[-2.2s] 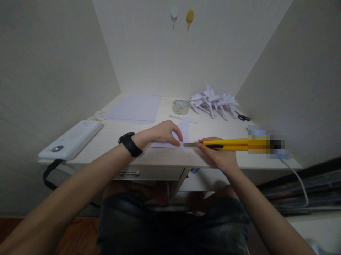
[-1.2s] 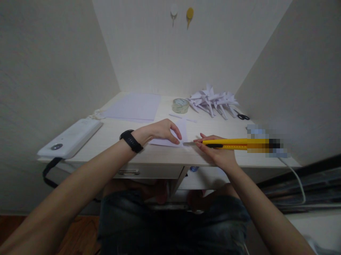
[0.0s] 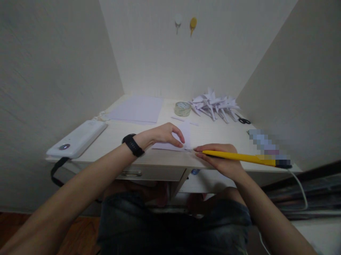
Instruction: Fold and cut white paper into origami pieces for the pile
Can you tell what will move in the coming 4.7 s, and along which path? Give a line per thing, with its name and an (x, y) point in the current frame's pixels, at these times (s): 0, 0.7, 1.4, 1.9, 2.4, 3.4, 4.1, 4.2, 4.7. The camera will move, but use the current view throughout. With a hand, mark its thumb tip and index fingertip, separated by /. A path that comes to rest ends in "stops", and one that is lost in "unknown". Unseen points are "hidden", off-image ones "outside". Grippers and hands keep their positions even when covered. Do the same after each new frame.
yellow utility knife: (239, 157) (246, 151) (244, 154) (240, 154) (241, 155) (240, 162) (237, 149) (236, 148) (234, 139)
folded white paper triangle: (177, 138) (177, 139) (175, 148) (175, 150) (174, 150) (173, 151) (172, 156) (173, 157) (173, 160)
left hand: (182, 148)/(183, 143) (180, 149)/(183, 145) (184, 145)/(184, 142) (185, 146)/(184, 142) (184, 146)/(184, 143) (180, 141)/(181, 131) (180, 149)/(183, 142) stops
right hand: (197, 152)/(197, 152) (204, 150)/(205, 147) (207, 145)/(208, 146) (203, 146)/(205, 147) (204, 146)/(205, 147) (201, 149)/(200, 150) (200, 146)/(199, 147) (199, 145)/(198, 146) (198, 138)/(198, 140)

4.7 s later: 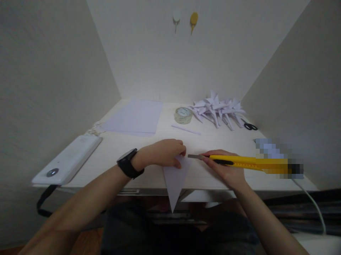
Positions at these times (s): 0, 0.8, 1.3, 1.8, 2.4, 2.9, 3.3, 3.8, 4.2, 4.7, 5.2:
left hand: (180, 167)/(183, 158) (180, 167)/(183, 159) (179, 167)/(181, 156) (178, 166)/(181, 156) (174, 163)/(173, 158) (175, 166)/(174, 157) (174, 166)/(176, 157) (172, 166)/(173, 161) (172, 170)/(176, 158) stops

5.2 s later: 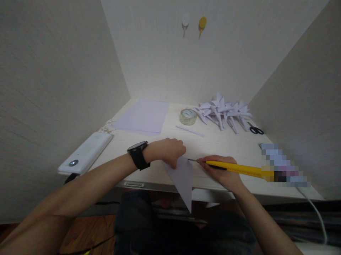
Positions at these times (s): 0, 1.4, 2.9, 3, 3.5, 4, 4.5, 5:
yellow utility knife: (240, 169) (237, 162) (237, 162) (237, 163) (238, 166) (236, 164) (237, 164) (241, 163)
folded white paper triangle: (182, 178) (174, 169) (174, 169) (174, 169) (176, 172) (172, 166) (171, 165) (173, 167)
left hand: (175, 167)/(179, 157) (184, 155)/(186, 157) (184, 156)/(186, 157) (184, 156)/(186, 157) (185, 156)/(185, 157) (186, 155)/(188, 158) (185, 155)/(188, 157) (183, 146)/(179, 145)

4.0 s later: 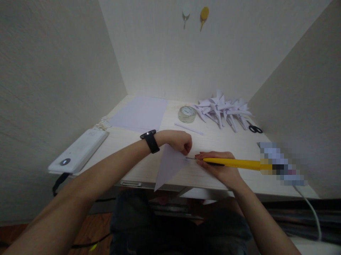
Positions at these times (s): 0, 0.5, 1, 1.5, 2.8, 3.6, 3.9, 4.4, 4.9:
yellow utility knife: (237, 164) (237, 164) (242, 162) (253, 167) (264, 173) (263, 171) (261, 169) (240, 158) (239, 155)
folded white paper triangle: (170, 164) (170, 163) (171, 166) (180, 165) (186, 164) (183, 164) (191, 154) (192, 153) (187, 151)
left hand: (185, 154)/(187, 156) (184, 153)/(187, 156) (182, 144)/(178, 144) (171, 184)/(176, 174) (179, 173)/(193, 155) (190, 159)/(199, 161) (188, 150)/(199, 151) (191, 148)/(197, 149) (192, 156)/(192, 152)
right hand: (198, 161)/(197, 159) (198, 161)/(197, 160) (201, 159)/(202, 157) (219, 159)/(223, 156) (231, 158)/(235, 157) (233, 158)/(236, 157) (230, 158)/(232, 156) (218, 159)/(217, 157) (216, 155)/(216, 153)

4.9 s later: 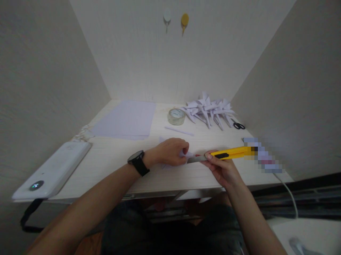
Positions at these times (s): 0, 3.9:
yellow utility knife: (228, 154) (243, 160)
folded white paper triangle: (180, 154) (163, 142)
left hand: (185, 159)/(185, 155) (189, 166)/(190, 163)

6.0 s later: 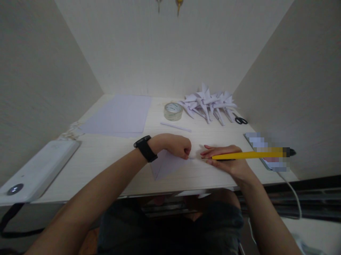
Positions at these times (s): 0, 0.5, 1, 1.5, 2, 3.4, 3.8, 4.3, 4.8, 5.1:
yellow utility knife: (243, 155) (252, 166) (252, 166) (264, 162) (255, 152) (215, 146) (212, 140) (211, 142) (215, 150) (215, 150)
folded white paper triangle: (167, 164) (166, 159) (166, 158) (167, 158) (170, 152) (170, 152) (176, 149) (173, 150) (168, 155) (168, 155)
left hand: (186, 158)/(184, 160) (187, 153)/(186, 156) (187, 154)/(186, 157) (185, 152)/(187, 153) (182, 128)/(181, 133) (183, 122)/(182, 118) (182, 170)/(181, 149) (178, 171)/(169, 161) (116, 137)/(113, 143) (72, 137)/(79, 137)
right hand: (206, 162)/(205, 159) (207, 157)/(205, 156) (206, 157)/(205, 155) (220, 152)/(221, 149) (235, 142)/(221, 147) (214, 149)/(218, 153) (211, 142)/(216, 145) (207, 141)/(214, 142) (179, 136)/(182, 138) (181, 136)/(183, 138)

